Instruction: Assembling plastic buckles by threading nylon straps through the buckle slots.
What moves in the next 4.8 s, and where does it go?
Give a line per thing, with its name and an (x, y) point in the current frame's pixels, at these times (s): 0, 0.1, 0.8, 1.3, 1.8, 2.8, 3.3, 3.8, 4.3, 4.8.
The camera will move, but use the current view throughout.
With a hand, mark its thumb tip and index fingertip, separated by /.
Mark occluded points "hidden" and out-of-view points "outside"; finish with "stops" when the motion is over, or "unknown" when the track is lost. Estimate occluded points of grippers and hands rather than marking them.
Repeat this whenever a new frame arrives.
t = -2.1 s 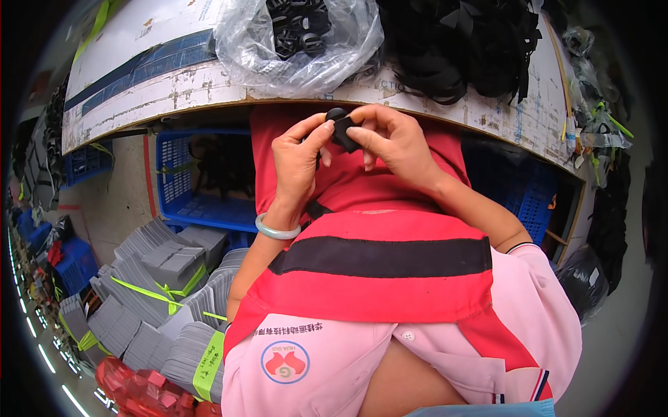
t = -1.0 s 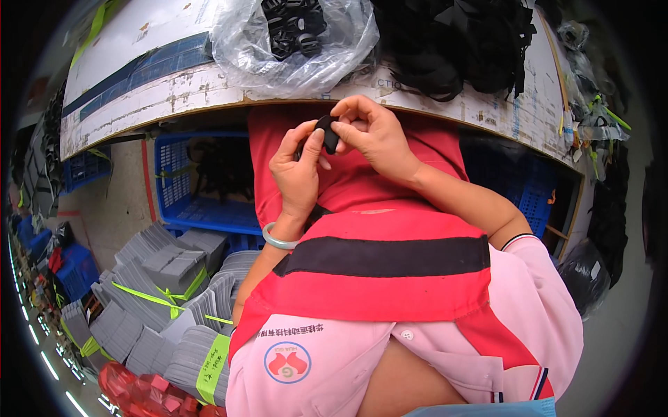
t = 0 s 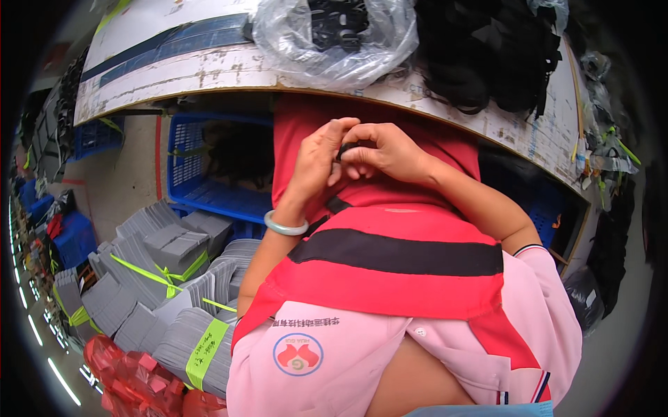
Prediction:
black plastic buckle: (344, 151) (351, 143) (365, 136) (342, 121) (359, 130) (362, 115) (360, 118) (357, 122) (361, 124) (211, 164)
black nylon strap: hidden hidden hidden hidden hidden (388, 144) (392, 145) (371, 136) (367, 144) (274, 156)
left hand: (333, 122)/(353, 125) (330, 123)/(350, 125) (363, 140)/(364, 132) (348, 127)/(354, 128) (353, 130)/(363, 134) (366, 130)/(367, 118) (364, 136)/(365, 126) (351, 120)/(355, 117) (357, 130)/(357, 121) (199, 167)/(202, 155)
right hand: (347, 158)/(340, 151) (354, 146)/(345, 146) (379, 133)/(366, 126) (444, 93)/(441, 86) (446, 94)/(442, 88) (380, 113)/(376, 122) (377, 111)/(368, 113) (381, 133)/(375, 128) (372, 124)/(368, 125) (375, 136)/(377, 126)

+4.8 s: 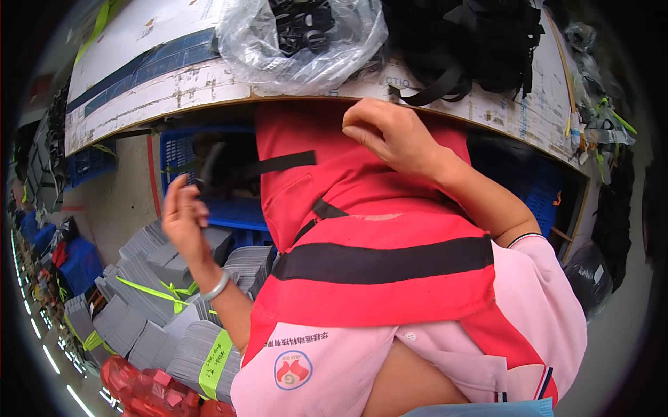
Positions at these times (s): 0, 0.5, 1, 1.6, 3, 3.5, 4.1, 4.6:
black plastic buckle: hidden (292, 150) (321, 125) (316, 130) (325, 118) (326, 126) (329, 134) hidden
black nylon strap: (432, 92) (382, 151) (344, 112) (349, 151) (334, 137) (341, 143) (333, 151) hidden
left hand: (184, 189)/(185, 177) (297, 159)/(294, 128) (316, 136)/(324, 119) (326, 138)/(320, 123) (321, 132)/(324, 126) (324, 136)/(320, 128) (319, 143)/(320, 131) (210, 197)/(203, 181)
right hand: (350, 137)/(352, 126) (357, 159)/(347, 146) (337, 129)/(332, 127) (335, 128)/(338, 144) (343, 132)/(336, 127) (343, 132)/(346, 131) (335, 129)/(332, 133) (335, 133)/(335, 138)

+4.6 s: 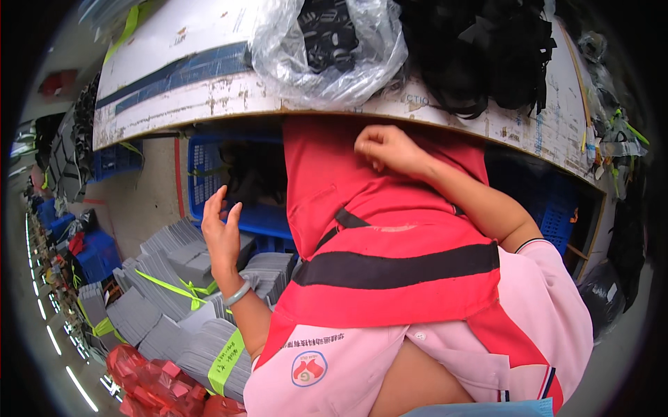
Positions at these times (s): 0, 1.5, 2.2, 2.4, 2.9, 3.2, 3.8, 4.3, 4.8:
handful of black plastic buckles: hidden (311, 35) (355, 110) (354, 122) (355, 146) (356, 151) (369, 156) (362, 162) (370, 160)
black nylon strap: hidden hidden hidden hidden hidden hidden hidden (435, 82) (388, 116)
left hand: (239, 201)/(234, 185) (303, 6)/(313, 9) (347, 75)/(365, 73) (341, 85)/(364, 79) (349, 116)/(363, 120) (348, 125)/(366, 126) (373, 129)/(381, 127) (376, 141)/(379, 139) (385, 140)/(394, 137)
right hand: (358, 147)/(358, 152) (362, 157)/(358, 156) (381, 98)/(383, 88) (395, 108)/(392, 102) (375, 168)/(371, 163) (387, 128)/(382, 132) (391, 130)/(389, 134) (439, 92)/(443, 82) (403, 154)/(398, 145)

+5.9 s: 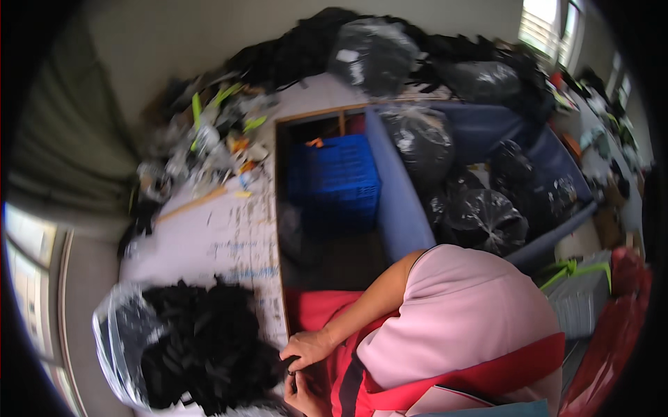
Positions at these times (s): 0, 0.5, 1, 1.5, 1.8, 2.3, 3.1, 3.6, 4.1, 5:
black plastic buckle: hidden hidden hidden hidden (286, 373) (291, 405) outside outside outside outside
black nylon strap: (288, 363) (306, 301) (298, 316) (305, 351) (311, 373) (302, 402) outside outside outside outside
left hand: (298, 374)/(302, 373) (309, 328)/(306, 314) (308, 337)/(299, 324) (295, 356)/(301, 358) (293, 379)/(289, 375) (301, 407)/(295, 409) outside outside outside outside
right hand: (294, 372)/(295, 361) (311, 312)/(320, 305) (307, 325)/(310, 315) (297, 343)/(305, 345) (294, 372)/(300, 374) (286, 404)/(295, 406) outside outside outside outside

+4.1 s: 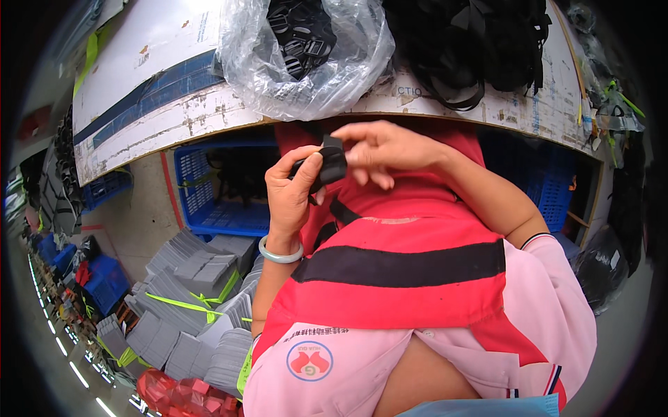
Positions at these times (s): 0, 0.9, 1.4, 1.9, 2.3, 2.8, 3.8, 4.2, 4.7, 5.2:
handful of black plastic buckles: (311, 185) (255, 225) (228, 229) (344, 170) (345, 159) (357, 162) (354, 160) (354, 160) (339, 147) (279, 194)
black plastic buckle: (332, 156) (284, 212) hidden hidden hidden hidden hidden hidden hidden hidden
black nylon strap: (332, 169) (281, 200) hidden hidden hidden hidden hidden hidden hidden hidden
black plastic buckle: hidden hidden hidden hidden (367, 146) (366, 129) (370, 116) (370, 123) (372, 124) (320, 189)
black nylon strap: hidden hidden hidden hidden hidden (446, 79) (403, 147) (383, 131) (382, 143) (319, 158)
left hand: (315, 160)/(322, 153) (270, 213)/(272, 208) (243, 216)/(236, 204) (368, 175)/(363, 133) (369, 154)/(372, 153) (357, 130)/(369, 136) (370, 136)/(370, 124) (359, 128)/(364, 125) (364, 134)/(366, 123) (301, 188)/(305, 180)
right hand: (348, 147)/(344, 158) (293, 181)/(298, 190) (314, 173)/(312, 176) (353, 161)/(351, 156) (378, 147)/(380, 148) (444, 81)/(448, 75) (393, 109)/(381, 116) (393, 136)/(390, 122) (386, 135)/(386, 121) (368, 119)/(368, 129)

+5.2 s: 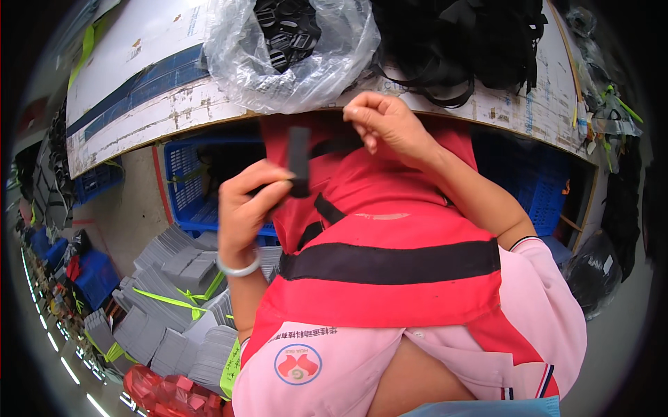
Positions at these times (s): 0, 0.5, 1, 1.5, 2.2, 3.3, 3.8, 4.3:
handful of black plastic buckles: (258, 191) (298, 173) (304, 190) (325, 170) (318, 157) (309, 157) (304, 189) (280, 200)
black plastic buckle: hidden hidden (324, 149) (334, 133) (338, 127) (343, 130) (331, 166) (290, 171)
black nylon strap: hidden hidden hidden hidden (376, 158) (358, 117) (338, 145) (291, 152)
left hand: (280, 184)/(284, 176) (318, 171)/(316, 142) (309, 160)/(323, 159) (330, 133)/(343, 137) (337, 140)/(334, 129) (336, 140)/(336, 128) (314, 167)/(319, 160) (279, 177)/(281, 168)
right hand: (350, 114)/(351, 124) (317, 165)/(320, 172) (336, 145)/(327, 148) (396, 107)/(388, 91) (357, 127)/(355, 135) (355, 147)/(372, 160) (347, 131)/(345, 141) (297, 177)/(313, 188)

